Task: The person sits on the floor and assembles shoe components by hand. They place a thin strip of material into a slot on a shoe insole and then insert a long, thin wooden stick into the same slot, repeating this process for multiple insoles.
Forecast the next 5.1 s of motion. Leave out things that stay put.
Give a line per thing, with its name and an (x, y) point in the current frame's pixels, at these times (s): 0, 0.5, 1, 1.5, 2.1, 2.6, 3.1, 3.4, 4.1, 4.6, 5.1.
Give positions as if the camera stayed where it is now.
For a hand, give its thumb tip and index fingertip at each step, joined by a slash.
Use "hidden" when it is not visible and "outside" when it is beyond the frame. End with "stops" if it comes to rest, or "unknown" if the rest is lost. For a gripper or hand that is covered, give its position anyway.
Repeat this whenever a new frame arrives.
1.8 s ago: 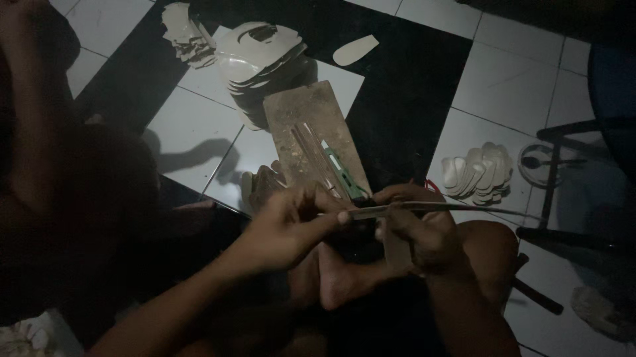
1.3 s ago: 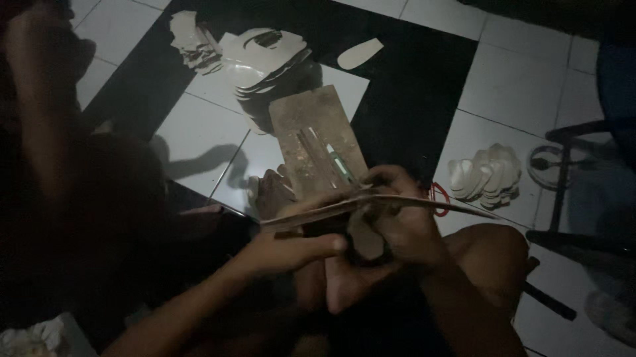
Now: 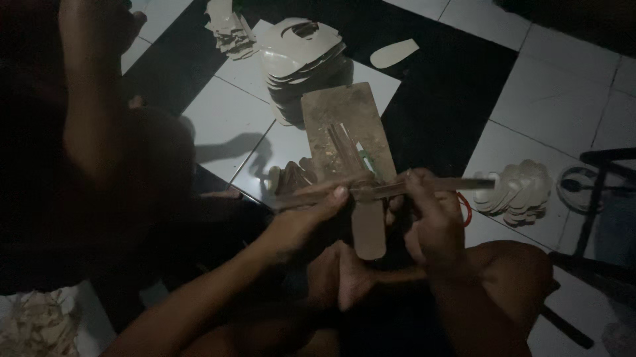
long brown strap with rounded tab: (368, 193) (336, 186) (296, 155) (285, 170) (282, 175) (282, 174) (278, 178) (275, 177) (281, 170) (295, 169) (311, 160)
thin narrow brown strip: hidden hidden hidden hidden hidden hidden hidden (367, 180) (365, 178) (410, 191) (469, 207)
left hand: (341, 191)/(358, 186) (329, 183)/(333, 189) (287, 171)/(292, 170) (274, 183)/(285, 187) (269, 193)/(270, 201) (270, 183)/(283, 181) (266, 191)/(276, 186) (265, 189)/(278, 185) (285, 204)/(277, 204) (293, 197)/(293, 189) (311, 192)/(306, 170)
right hand: (413, 175)/(397, 189) (396, 181)/(383, 195) (355, 183)/(363, 171) (377, 164)/(378, 162) (386, 195)/(398, 185) (354, 173)/(367, 170) (384, 181)/(393, 183) (384, 186)/(397, 186) (394, 203)/(402, 201) (435, 207)/(436, 209) (542, 201)/(538, 192)

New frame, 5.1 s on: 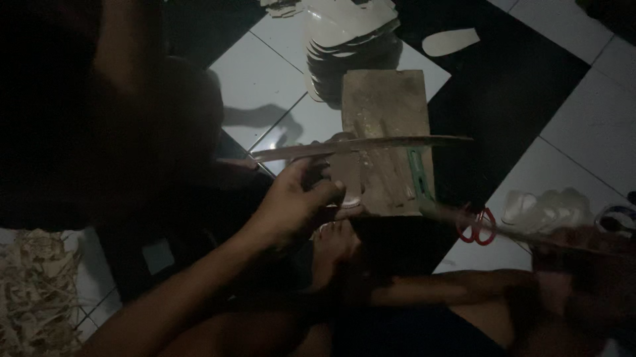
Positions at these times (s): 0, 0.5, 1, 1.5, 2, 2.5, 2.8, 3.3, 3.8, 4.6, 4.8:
long brown strap with rounded tab: (344, 148) (381, 176) (382, 190) (385, 196) (389, 201) (389, 189) (387, 191) (391, 192) (390, 191) (405, 212) (407, 214)
thin narrow brown strip: (499, 229) (401, 196) (387, 203) (388, 211) hidden hidden hidden hidden hidden hidden hidden
left hand: (338, 184)/(334, 156) (366, 203)/(369, 194) (367, 221)/(353, 233) (379, 221)/(377, 209) (378, 222)/(386, 213) (377, 212)/(377, 206) (376, 213)/(380, 207) (375, 213)/(384, 198) (368, 210)/(376, 200) (383, 232)/(380, 226) (382, 235)/(386, 223)
right hand: (586, 240)/(581, 228) (410, 207)/(411, 190) (397, 212)/(399, 196) (398, 218)/(400, 206) (395, 219)/(403, 203) (398, 215)/(402, 198) (396, 215)/(398, 201) (400, 212)/(404, 198) (400, 219)/(397, 201) (407, 228)/(393, 220) (406, 231)/(391, 223)

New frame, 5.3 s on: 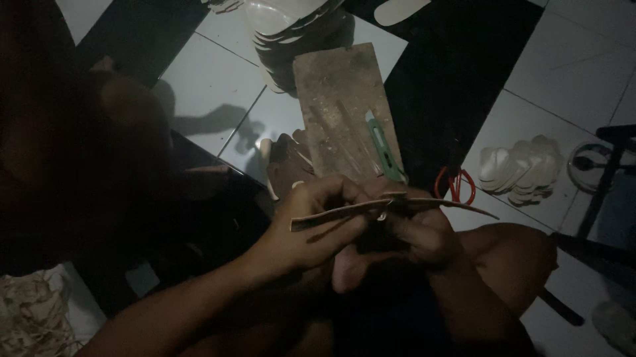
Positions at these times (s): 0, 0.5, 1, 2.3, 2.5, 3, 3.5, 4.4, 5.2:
long brown strap with rounded tab: (389, 202) (379, 187) (375, 189) (398, 205) (393, 195) (396, 184) (398, 188) (394, 181) (390, 189)
thin narrow brown strip: (383, 213) (374, 200) (371, 202) (393, 217) (387, 208) (385, 196) (385, 201) (384, 196) (377, 196)
left hand: (364, 223)/(365, 210) (356, 209)/(360, 207) (363, 211)/(374, 205) (378, 218)/(380, 211) (374, 213)/(376, 199) (376, 214)/(381, 192) (380, 219)/(386, 196) (381, 210)/(382, 190) (364, 204)/(370, 190)
right hand: (387, 217)/(367, 209) (382, 200)/(377, 190) (382, 211)/(381, 195) (394, 221)/(386, 211) (399, 211)/(396, 198) (399, 207)/(401, 191) (405, 202)/(405, 194) (394, 195)/(397, 185) (388, 202)/(387, 187)

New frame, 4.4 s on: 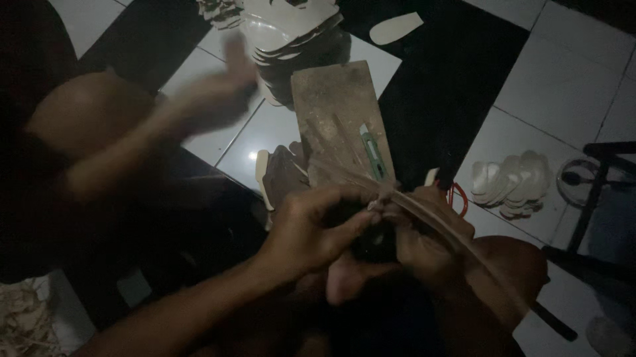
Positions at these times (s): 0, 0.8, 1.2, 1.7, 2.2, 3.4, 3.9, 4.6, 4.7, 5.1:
long brown strap with rounded tab: (387, 192) (383, 200) (376, 205) (377, 202) (362, 163) (372, 189) (377, 189) (364, 186) stops
thin narrow brown strip: (377, 206) (370, 207) (366, 214) (365, 211) (351, 177) (375, 205) (381, 207) hidden hidden hidden
left hand: (374, 220)/(375, 201) (358, 214)/(363, 201) (355, 226)/(356, 209) (351, 224)/(353, 212) (345, 188)/(340, 174) (360, 218)/(368, 202) (371, 220)/(372, 212) (363, 221)/(361, 210) (362, 221)/(361, 206) (354, 212)/(360, 196)
right hand: (387, 206)/(390, 196) (381, 213)/(381, 198) (376, 221)/(376, 203) (377, 216)/(375, 203) (378, 184)/(379, 175) (386, 202)/(380, 196) (387, 200)/(383, 194) (386, 209)/(375, 194) (379, 216)/(372, 196) (365, 214)/(372, 189)

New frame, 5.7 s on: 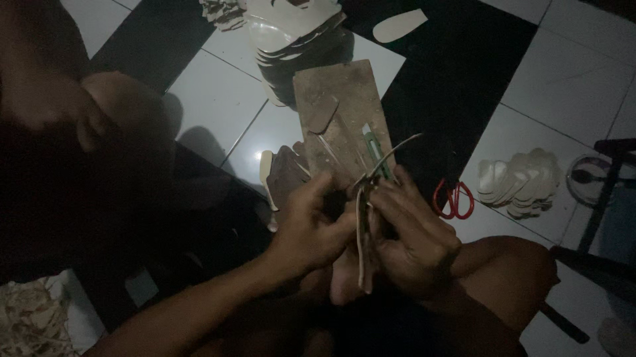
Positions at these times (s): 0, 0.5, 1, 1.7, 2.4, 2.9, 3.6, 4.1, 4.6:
long brown strap with rounded tab: (365, 183) (359, 177) (372, 198) (366, 174) (387, 180) (383, 186) (376, 172) (384, 177) (387, 177)
thin narrow brown strip: hidden (359, 198) (372, 214) (362, 189) (372, 197) (373, 199) (367, 190) hidden hidden
left hand: (365, 213)/(358, 201) (355, 199)/(359, 188) (363, 215)/(362, 208) (349, 188)/(352, 179) (366, 216)/(370, 192) (368, 219)/(367, 193) (363, 212)/(362, 189) (353, 212)/(359, 196) (351, 214)/(361, 196)
right hand: (361, 209)/(371, 188) (373, 209)/(368, 192) (386, 215)/(385, 205) (379, 198)/(380, 186) (382, 204)/(379, 203) (385, 198)/(385, 194) (387, 198)/(385, 187) (383, 200)/(383, 194) (390, 200)/(388, 189)

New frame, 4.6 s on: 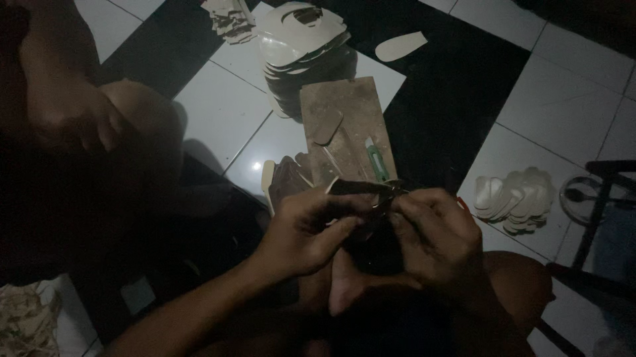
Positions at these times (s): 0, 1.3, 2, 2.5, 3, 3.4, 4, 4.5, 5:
long brown strap with rounded tab: (390, 189) (381, 199) (379, 210) (379, 194) (378, 191) (383, 196) (384, 201) (388, 216) (391, 213)
left hand: (354, 225)/(365, 206) (362, 226)/(368, 222) (358, 229)/(367, 230) (361, 218)/(366, 203) (356, 212)/(364, 200) (361, 216)/(373, 202) (361, 219)/(373, 204) (364, 236)/(377, 216) (362, 229)/(374, 214)
right hand: (392, 212)/(391, 201) (386, 221)/(379, 207) (389, 225)/(384, 220) (389, 214)/(391, 201) (383, 215)/(387, 201) (389, 219)/(389, 209) (381, 224)/(388, 216) (395, 233)/(379, 221) (399, 227)/(379, 219)

